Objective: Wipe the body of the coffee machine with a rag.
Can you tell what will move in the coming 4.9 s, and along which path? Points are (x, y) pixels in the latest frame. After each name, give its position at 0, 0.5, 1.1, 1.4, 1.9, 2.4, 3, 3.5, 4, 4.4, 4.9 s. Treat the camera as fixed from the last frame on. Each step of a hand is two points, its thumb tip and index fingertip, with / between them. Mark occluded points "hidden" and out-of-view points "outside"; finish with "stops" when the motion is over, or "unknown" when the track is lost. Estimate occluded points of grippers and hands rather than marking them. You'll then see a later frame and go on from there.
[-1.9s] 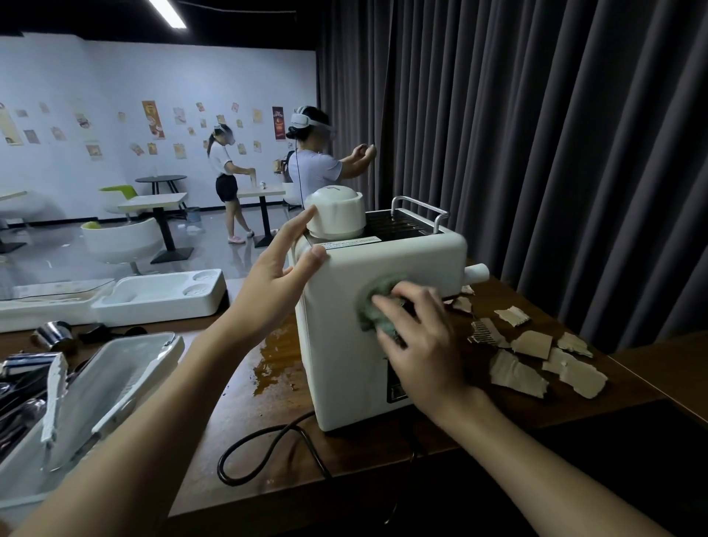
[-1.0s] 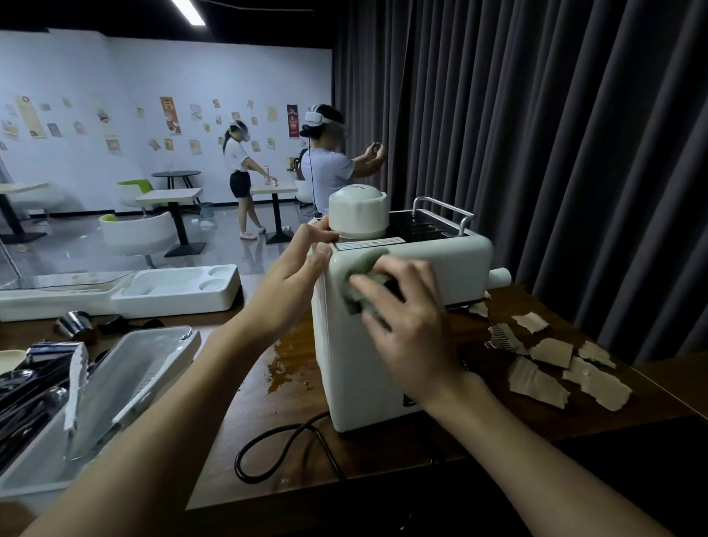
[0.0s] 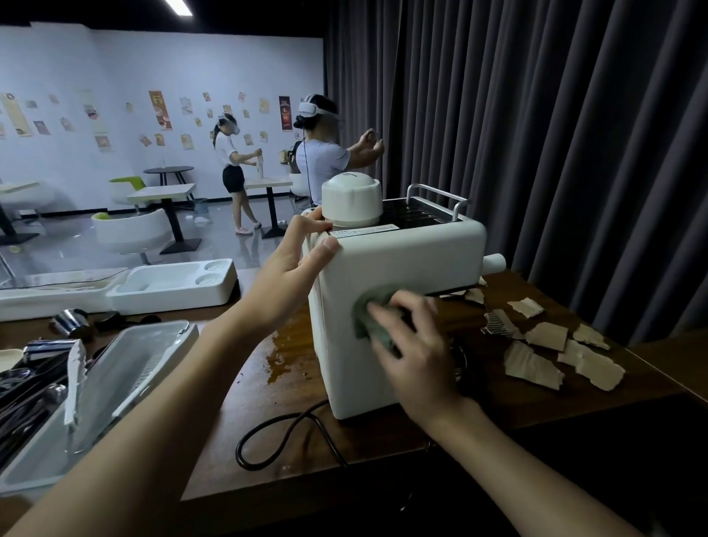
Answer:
green rag: (378, 316) (378, 337) (382, 325) (392, 323) (343, 347) (378, 354) (362, 387) (351, 411) (417, 391) (449, 381) (417, 395)
right hand: (379, 331)/(374, 301) (385, 353)/(379, 326) (383, 332)/(393, 312) (398, 327)/(406, 308) (346, 356)/(344, 335) (382, 356)/(385, 336) (361, 389)/(363, 374) (338, 425)/(353, 402) (416, 395)/(427, 374) (447, 383)/(462, 366) (401, 406)/(418, 386)

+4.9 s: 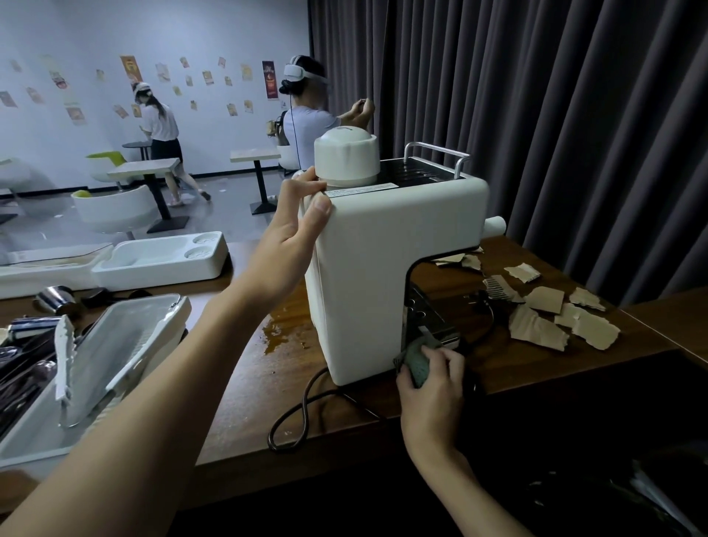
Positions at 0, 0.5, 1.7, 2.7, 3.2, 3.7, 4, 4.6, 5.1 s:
green rag: (416, 360) (361, 380) (368, 340) (384, 293) (425, 246) (470, 211) (414, 211) (390, 202) (361, 205)
left hand: (329, 196)/(333, 195) (330, 197)/(332, 193) (328, 198)/(334, 193) (324, 208)/(333, 196) (326, 205)/(333, 194) (323, 205)/(332, 191) (324, 203)/(331, 191) (323, 204)/(334, 187) (301, 194)/(332, 188)
right hand: (400, 371)/(417, 352) (344, 397)/(356, 377) (358, 350)/(372, 327) (378, 302)/(389, 278) (421, 248)/(433, 227) (463, 218)/(477, 193) (411, 221)/(414, 190) (390, 198)/(386, 181) (356, 207)/(351, 188)

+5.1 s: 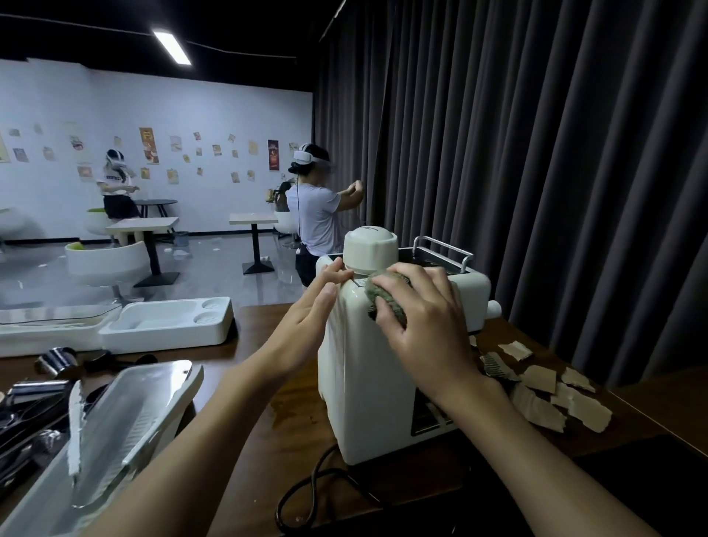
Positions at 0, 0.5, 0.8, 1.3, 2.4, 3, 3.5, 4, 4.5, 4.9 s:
green rag: (386, 295) (416, 293) (442, 290) (433, 265) (434, 274) stops
left hand: (335, 283)/(359, 277) (359, 286)/(360, 277) (367, 292)/(362, 278) (379, 270)/(354, 232) (405, 264)/(360, 212) (391, 262)/(354, 215) (389, 263)/(346, 205) stops
right hand: (383, 296)/(377, 279) (417, 295)/(409, 276) (443, 297)/(434, 273) (433, 266)/(424, 247) (424, 272)/(420, 256) stops

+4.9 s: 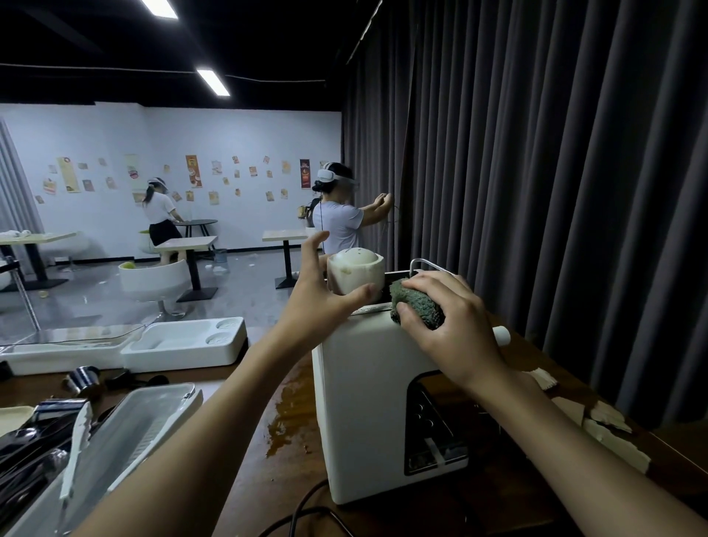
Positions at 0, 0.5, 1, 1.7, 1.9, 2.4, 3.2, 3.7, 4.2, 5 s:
green rag: (416, 302) (417, 303) (452, 279) (666, 388) (692, 414) (639, 419) (601, 426) (576, 428) (583, 421) (567, 410)
round white coffee machine cap: (356, 272) (357, 271) (378, 256) (568, 361) (589, 374) (583, 423) (557, 443) (536, 439) (528, 427) (516, 411)
left hand: (374, 291)/(332, 231) (369, 286)/(332, 237) (392, 277)/(358, 234) (608, 401)/(543, 339) (634, 413)/(576, 353) (630, 479)/(563, 381) (554, 480)/(531, 395) (548, 480)/(529, 379) (534, 484)/(520, 374) (536, 469)/(528, 357)
right hand: (404, 302)/(401, 285) (395, 310)/(400, 285) (429, 277)/(447, 251) (639, 366)/(638, 346) (646, 416)/(655, 369) (616, 432)/(582, 392) (576, 435)/(544, 384) (539, 461)/(526, 392) (546, 449)/(536, 381) (533, 449)/(525, 377)

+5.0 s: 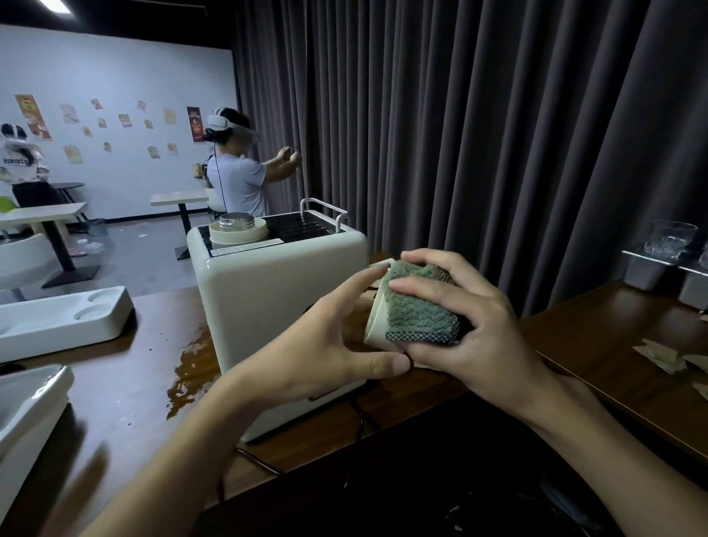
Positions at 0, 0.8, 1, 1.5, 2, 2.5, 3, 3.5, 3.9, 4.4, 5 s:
green rag: (420, 304) (415, 303) (421, 295) (409, 314) (383, 308) (401, 317) (387, 303) (376, 313) (385, 311) (399, 307) (406, 311)
round white coffee machine cap: (386, 316) (377, 312) (384, 318) (376, 331) (357, 328) (352, 317) (348, 311) (348, 316) (344, 312) (353, 313) (356, 316)
left hand: (399, 358)/(396, 269) (390, 348)/(384, 249) (390, 357)/(392, 261) (392, 366)/(389, 271) (388, 368)/(366, 295) (380, 364)/(354, 280) (387, 350)/(362, 274) (385, 358)/(369, 284) (382, 352)/(361, 281) (389, 356)/(355, 270) (385, 366)/(347, 284)
right hand: (397, 342)/(389, 283) (394, 343)/(384, 280) (391, 330)/(383, 269) (383, 347)/(376, 288) (386, 325)/(370, 281) (392, 321)/(382, 293) (376, 315)/(370, 280) (369, 322)/(352, 297) (373, 316)/(355, 291) (386, 310)/(371, 278) (391, 297)/(371, 274)

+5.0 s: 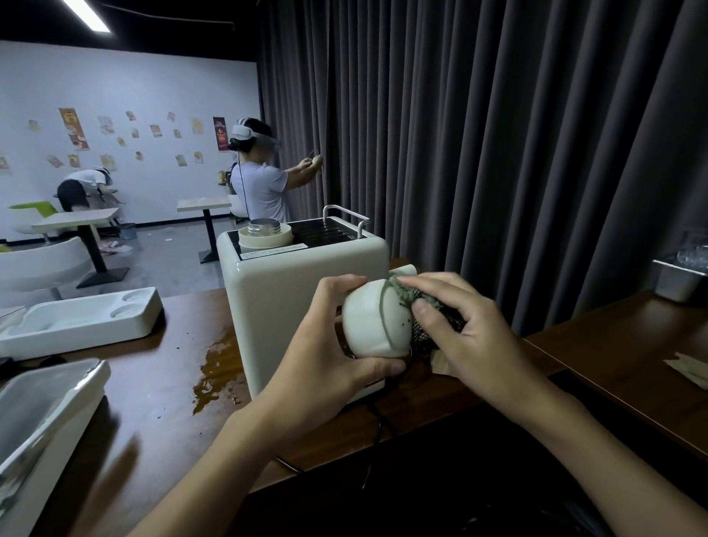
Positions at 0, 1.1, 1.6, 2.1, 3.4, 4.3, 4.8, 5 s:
green rag: (426, 316) (470, 303) (463, 309) (451, 308) (361, 217) (345, 214) stops
round white coffee machine cap: (377, 319) (415, 293) (415, 299) (409, 319) (251, 198) (263, 213) stops
left hand: (405, 369)/(369, 288) (415, 300)/(394, 251) (412, 296)/(405, 252) (413, 326)/(412, 278) (285, 209)/(228, 192) (295, 209)/(241, 199) (290, 219)/(243, 195) (282, 218)/(235, 180)
right hand: (411, 301)/(392, 279) (460, 290)/(438, 260) (449, 287)/(431, 263) (432, 297)/(410, 279) (342, 219)/(346, 204) (330, 212)/(335, 203) stops

